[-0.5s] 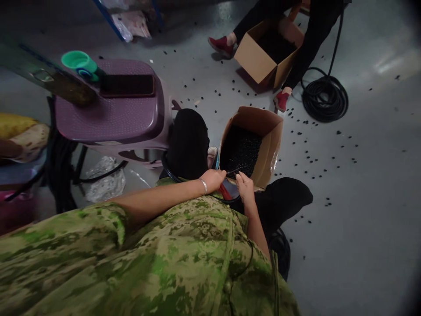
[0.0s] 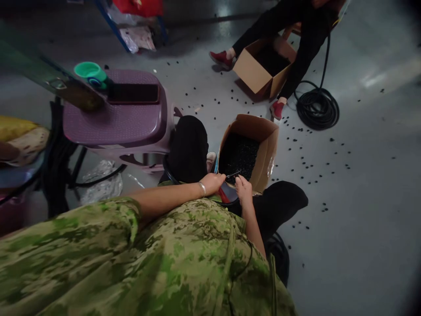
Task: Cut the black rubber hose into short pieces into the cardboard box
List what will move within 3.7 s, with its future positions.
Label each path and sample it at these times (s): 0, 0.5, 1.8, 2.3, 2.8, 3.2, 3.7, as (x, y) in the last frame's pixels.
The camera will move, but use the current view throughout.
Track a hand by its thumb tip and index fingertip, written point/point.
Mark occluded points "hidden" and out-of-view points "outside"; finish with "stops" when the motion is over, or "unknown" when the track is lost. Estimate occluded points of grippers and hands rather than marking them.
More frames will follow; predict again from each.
right hand: (237, 177)/(233, 175) (232, 178)/(228, 176) (242, 176)/(240, 172) (245, 174)/(245, 173) (244, 174)/(243, 172) (243, 175)/(242, 174) (237, 177)/(236, 177)

